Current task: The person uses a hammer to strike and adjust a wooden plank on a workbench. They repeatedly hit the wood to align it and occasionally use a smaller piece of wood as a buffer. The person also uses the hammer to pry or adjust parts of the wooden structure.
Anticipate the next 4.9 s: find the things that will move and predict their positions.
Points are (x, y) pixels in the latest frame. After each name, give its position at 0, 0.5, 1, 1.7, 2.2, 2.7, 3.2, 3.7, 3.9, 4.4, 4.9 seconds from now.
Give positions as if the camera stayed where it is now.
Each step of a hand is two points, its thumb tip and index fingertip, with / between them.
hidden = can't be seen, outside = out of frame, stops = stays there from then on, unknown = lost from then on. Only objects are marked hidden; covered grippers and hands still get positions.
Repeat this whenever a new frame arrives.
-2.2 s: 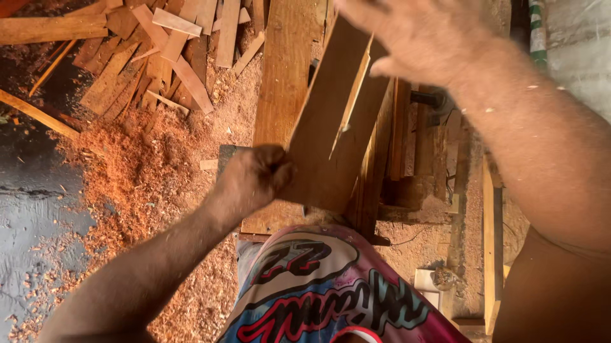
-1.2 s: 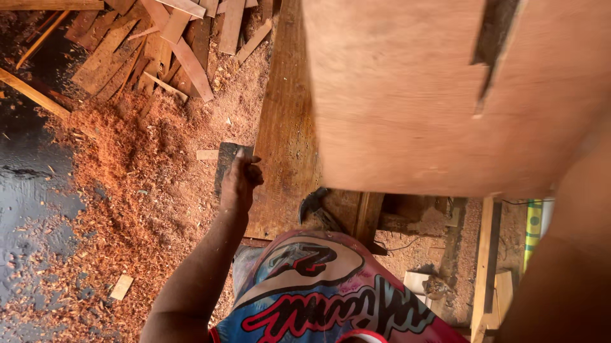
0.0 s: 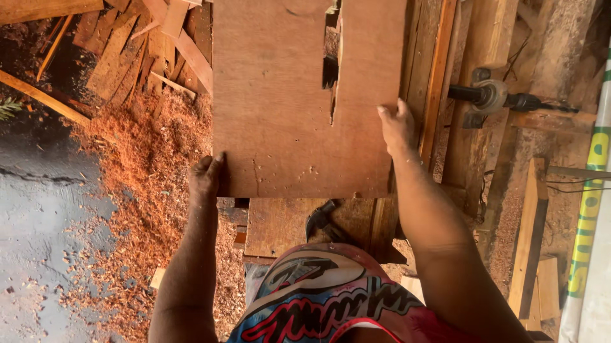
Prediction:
plywood board with a slot: (305, 91) (305, 88) (300, 96) (305, 117) (308, 119) (302, 135) stops
claw hammer: (332, 229) (332, 229) (333, 230) (346, 246) (346, 246) (346, 249) (380, 252) (385, 229) (394, 218) (407, 131) (382, 176)
left hand: (222, 157)/(217, 173) (225, 148)/(224, 161) (203, 177)/(206, 170) (205, 176)/(203, 166) (208, 173)/(206, 162) (281, 187)/(281, 177) (258, 188)/(266, 191) (286, 220)/(286, 217) (288, 229)/(293, 223) (271, 221)/(274, 214) (270, 211)/(267, 209)
right hand: (379, 109)/(400, 100) (365, 113)/(396, 102) (347, 232)/(356, 214) (362, 212)/(376, 202) (364, 185)/(385, 184) (356, 267)/(368, 248) (381, 273)/(392, 259) (382, 249)/(389, 246) (382, 237)/(391, 227) (392, 160)/(395, 137) (375, 207)/(376, 188)

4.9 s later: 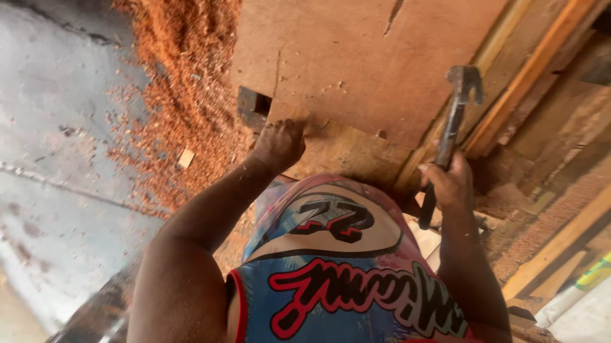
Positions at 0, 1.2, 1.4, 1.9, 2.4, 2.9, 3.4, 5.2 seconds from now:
claw hammer: (452, 131) (538, 30) outside outside outside outside outside outside
left hand: (297, 137)/(294, 134) (364, 36)/(367, 35) outside outside outside outside outside outside
right hand: (424, 166)/(433, 142) (474, 96)/(485, 79) (486, 74)/(491, 72) (529, 5)/outside outside outside outside (508, 1)/(492, 25)

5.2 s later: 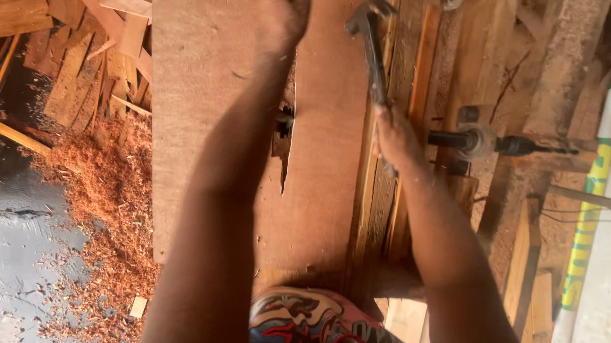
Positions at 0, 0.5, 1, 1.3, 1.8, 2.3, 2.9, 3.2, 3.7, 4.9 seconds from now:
claw hammer: (376, 74) (365, 257) (352, 306) (352, 304) (351, 301) (358, 215) (314, 42) (291, 1) outside outside
left hand: outside (215, 264)/(213, 257) (264, 269)/(261, 261) (253, 268)/(256, 259) (236, 268)/(241, 259) (187, 182)/(192, 180) outside outside outside outside
right hand: (377, 114)/(375, 125) (372, 267)/(371, 264) (360, 299)/(358, 294) (358, 298)/(354, 292) (357, 293)/(355, 288) (352, 230)/(360, 226) (327, 97)/(336, 96) (314, 64)/(321, 68) (292, 38)/(300, 46) (304, 3)/(302, 5)

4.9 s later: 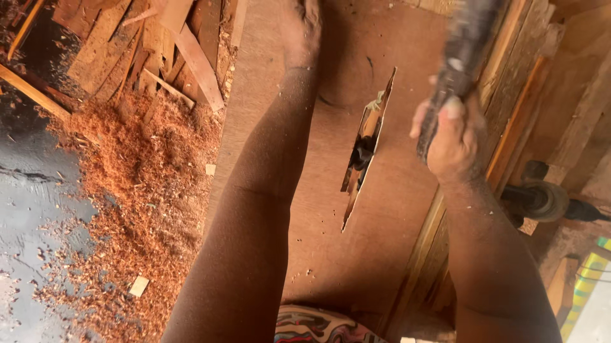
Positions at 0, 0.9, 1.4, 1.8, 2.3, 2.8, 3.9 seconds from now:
plywood board with a slot: (329, 152) (329, 152) (329, 152) (328, 151) (326, 146) (322, 142) (320, 140)
claw hammer: (458, 62) (420, 56) (441, 105) (387, 311) (339, 331) stops
left hand: outside outside (310, 18)/outside (242, 247)/(204, 230) (229, 238)/(218, 223) (220, 243)/(216, 230) (216, 248)/(214, 236)
right hand: (446, 87)/(429, 74) (428, 96)/(422, 108) (437, 142)/(428, 153) (386, 321)/(396, 309) (375, 308)/(388, 291) (395, 264)/(398, 261) (390, 262)/(391, 258)

